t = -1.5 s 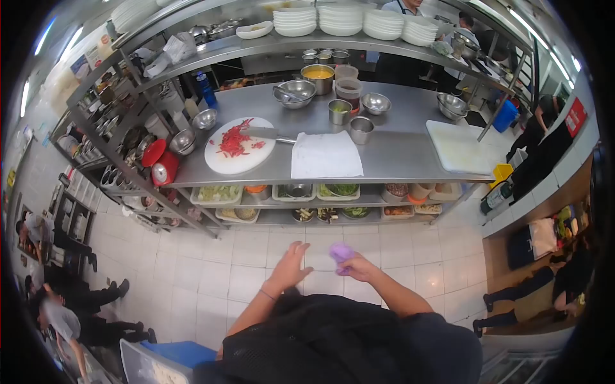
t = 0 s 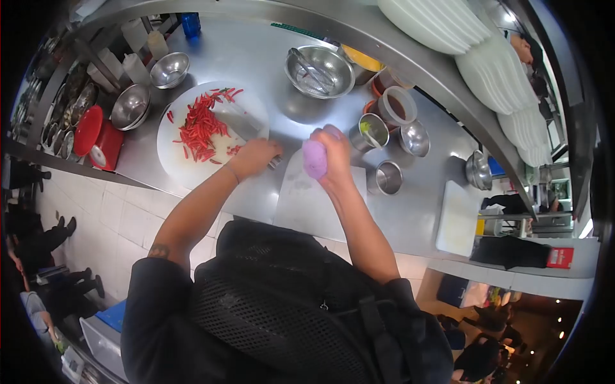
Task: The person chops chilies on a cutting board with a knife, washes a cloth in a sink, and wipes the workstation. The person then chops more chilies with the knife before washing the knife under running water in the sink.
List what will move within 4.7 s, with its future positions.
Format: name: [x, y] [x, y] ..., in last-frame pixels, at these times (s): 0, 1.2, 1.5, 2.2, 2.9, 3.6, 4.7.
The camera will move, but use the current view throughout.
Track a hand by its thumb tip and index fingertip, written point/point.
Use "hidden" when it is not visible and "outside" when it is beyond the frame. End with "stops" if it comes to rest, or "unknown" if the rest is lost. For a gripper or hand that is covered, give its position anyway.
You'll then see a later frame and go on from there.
purple cloth: [315, 158] [367, 187] [345, 170] [325, 206] [362, 175] [400, 156] [284, 197]
steel cleaver: [248, 128] [287, 138] [287, 138] [287, 138] [287, 138] [287, 138] [234, 170]
round white cutting board: [211, 134] [211, 134] [211, 134] [211, 134] [211, 134] [211, 134] [208, 170]
pile of red chilies: [201, 127] [201, 127] [201, 127] [201, 127] [201, 127] [201, 127] [196, 163]
large steel bowl with tongs: [319, 72] [319, 72] [319, 72] [320, 73] [339, 96] stops
left hand: [266, 157]/[277, 152] [288, 189]/[290, 185] [266, 181]/[266, 179] [303, 80]/[295, 87] [317, 112]/[310, 115] [210, 195]/[213, 192] [189, 212]/[192, 206]
right hand: [315, 133]/[322, 135] [359, 176]/[364, 180] [335, 165]/[338, 167] [318, 206]/[319, 209] [359, 164]/[360, 165] [395, 147]/[397, 148] [280, 196]/[287, 186]

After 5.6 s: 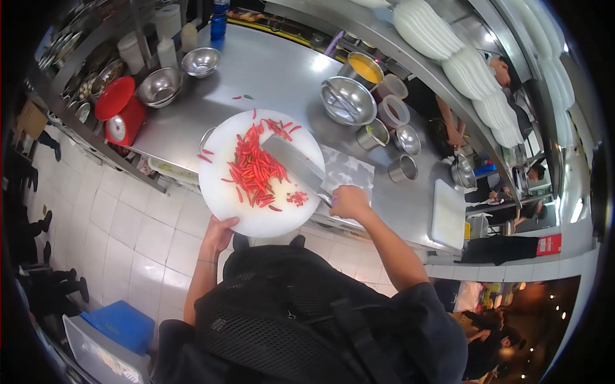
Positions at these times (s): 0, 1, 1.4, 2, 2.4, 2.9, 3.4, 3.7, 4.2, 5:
purple cloth: hidden [388, 197] [384, 200] [392, 209] [380, 243] [382, 241] [386, 243] [385, 224] [364, 195] [260, 118]
steel cleaver: [300, 167] [361, 175] stops
round white cutting board: [261, 173] [334, 180] stops
pile of red chilies: [254, 167] [331, 175] stops
left hand: [237, 217]/[235, 199] [313, 211]/[310, 217] [279, 171]/[283, 162] [269, 108]/[273, 102] [272, 121]/[274, 120] [277, 136]/[281, 128] [278, 97]/[279, 97] [272, 112]/[275, 108] [276, 126]/[278, 116] [259, 128]/[270, 118]
right hand: [335, 210]/[338, 201] [391, 204]/[391, 197] [387, 209]/[386, 201] [408, 197]/[397, 199] [392, 238]/[388, 235] [393, 235]/[389, 232] [398, 239]/[393, 233] [390, 224]/[392, 219] [369, 196]/[373, 188] [342, 174]/[343, 170]

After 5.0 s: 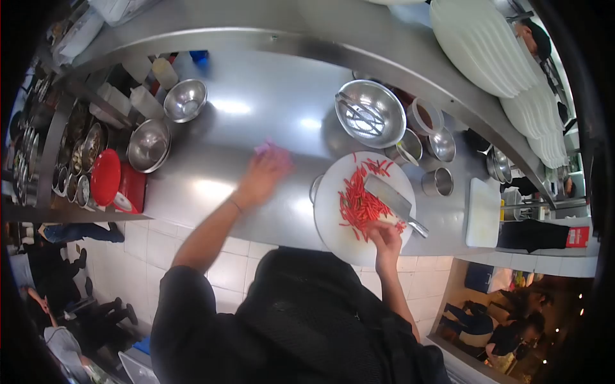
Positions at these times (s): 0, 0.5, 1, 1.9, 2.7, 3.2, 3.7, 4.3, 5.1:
purple cloth: [272, 156] [277, 182] [219, 170] stops
steel cleaver: [392, 201] [392, 201] [392, 201] [392, 201] [392, 201] [392, 201] [399, 206] [401, 218] [396, 227]
pile of red chilies: [360, 203] [360, 203] [360, 203] [360, 203] [360, 203] [360, 203] [360, 201] [377, 205] [390, 225]
left hand: [273, 172]/[283, 158] [274, 206]/[289, 191] [312, 278]/[305, 272] [387, 298]/[383, 291] [354, 301]/[354, 300] [364, 216]/[364, 216] [387, 239]/[389, 230] [385, 223]/[387, 215] [377, 196]/[379, 192]
right hand: [373, 228]/[374, 221] [374, 269]/[376, 259] [359, 320]/[360, 317] [385, 298]/[377, 296] [360, 280]/[359, 280] [434, 250]/[438, 240] [426, 233]/[428, 224] [411, 253]/[410, 248] [399, 259]/[398, 256]

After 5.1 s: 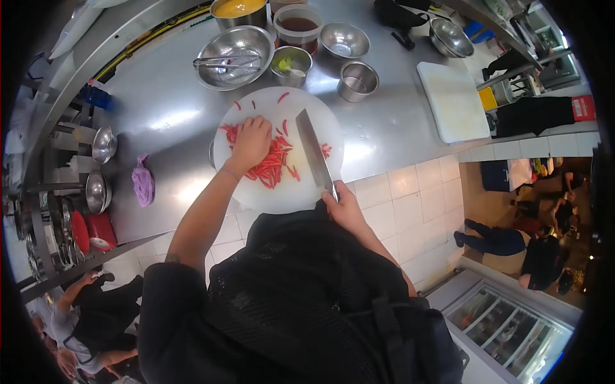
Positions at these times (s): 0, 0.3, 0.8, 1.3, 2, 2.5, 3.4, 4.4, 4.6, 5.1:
steel cleaver: [315, 154] [314, 150] [314, 150] [318, 149] [314, 142] [305, 129] [299, 128] [296, 122] stops
pile of red chilies: [264, 158] [245, 152] stops
left hand: [268, 132]/[268, 126] [242, 107]/[242, 100] [248, 116]/[251, 109] [289, 131]/[292, 129] [296, 146]/[301, 139] [300, 147]/[301, 145] [296, 147]/[298, 147] [295, 153]/[295, 151] stops
right hand: [324, 191]/[327, 187] [320, 189]/[325, 185] [322, 188]/[325, 184] [329, 190]/[333, 173] [323, 181]/[329, 166] [319, 172]/[326, 155] [308, 166]/[316, 152] [303, 162]/[308, 147] [301, 162]/[306, 146] [301, 164]/[305, 151]

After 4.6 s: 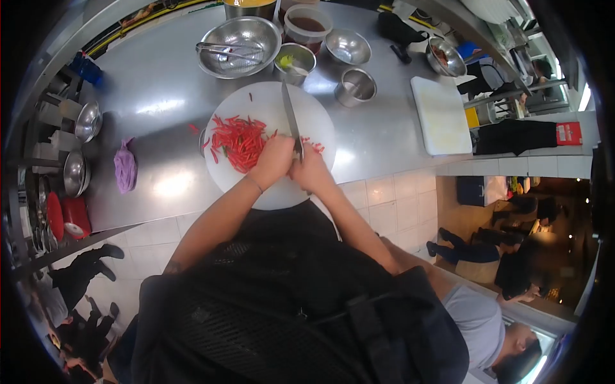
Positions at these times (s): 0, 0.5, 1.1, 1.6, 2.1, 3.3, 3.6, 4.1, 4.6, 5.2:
steel cleaver: [292, 119] [292, 119] [292, 130] [299, 128] [304, 128] [301, 126] [300, 126] [298, 125] [297, 131] [304, 125]
left hand: [287, 150]/[287, 148] [284, 148]/[285, 147] [283, 162]/[288, 157] [291, 160]/[294, 156] [298, 163]/[301, 158] [294, 156]/[298, 155] [295, 157]/[297, 158] [292, 161]/[294, 158] stops
right hand: [296, 159]/[301, 144] [295, 162]/[299, 150] [304, 168]/[307, 155] [311, 170]/[314, 157] [316, 166]/[319, 146] [311, 167]/[315, 157] [309, 167]/[311, 154] [305, 168]/[307, 155] [300, 172]/[303, 160] [308, 165]/[310, 154]

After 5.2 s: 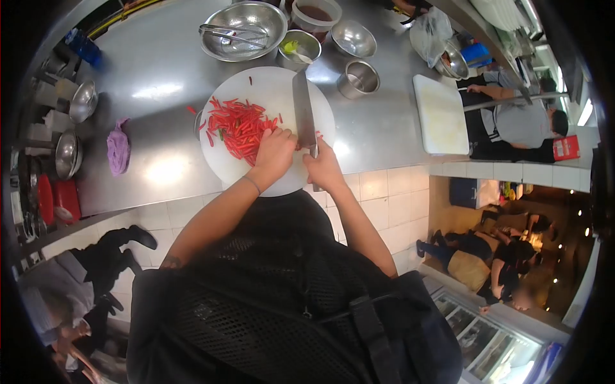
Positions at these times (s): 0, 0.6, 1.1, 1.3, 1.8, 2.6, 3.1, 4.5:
steel cleaver: [305, 112] [326, 110] [314, 126] [304, 122] [341, 130] [383, 115] [349, 176] outside
small steel cup: [358, 80] [358, 80] [358, 80] [358, 80] [353, 97] [344, 93] [344, 93] hidden
left hand: [286, 146]/[291, 142] [330, 161]/[310, 131] [338, 152]/[331, 128] [371, 121]/[373, 100] [371, 96]/[369, 81] [385, 119]/[378, 92] [285, 173]/[262, 153] outside
right hand: [307, 153]/[310, 142] [337, 148]/[330, 144] [351, 140]/[353, 127] [353, 142]/[356, 129] [366, 145]/[372, 131] [403, 131]/[408, 123] [381, 190]/[388, 182] outside

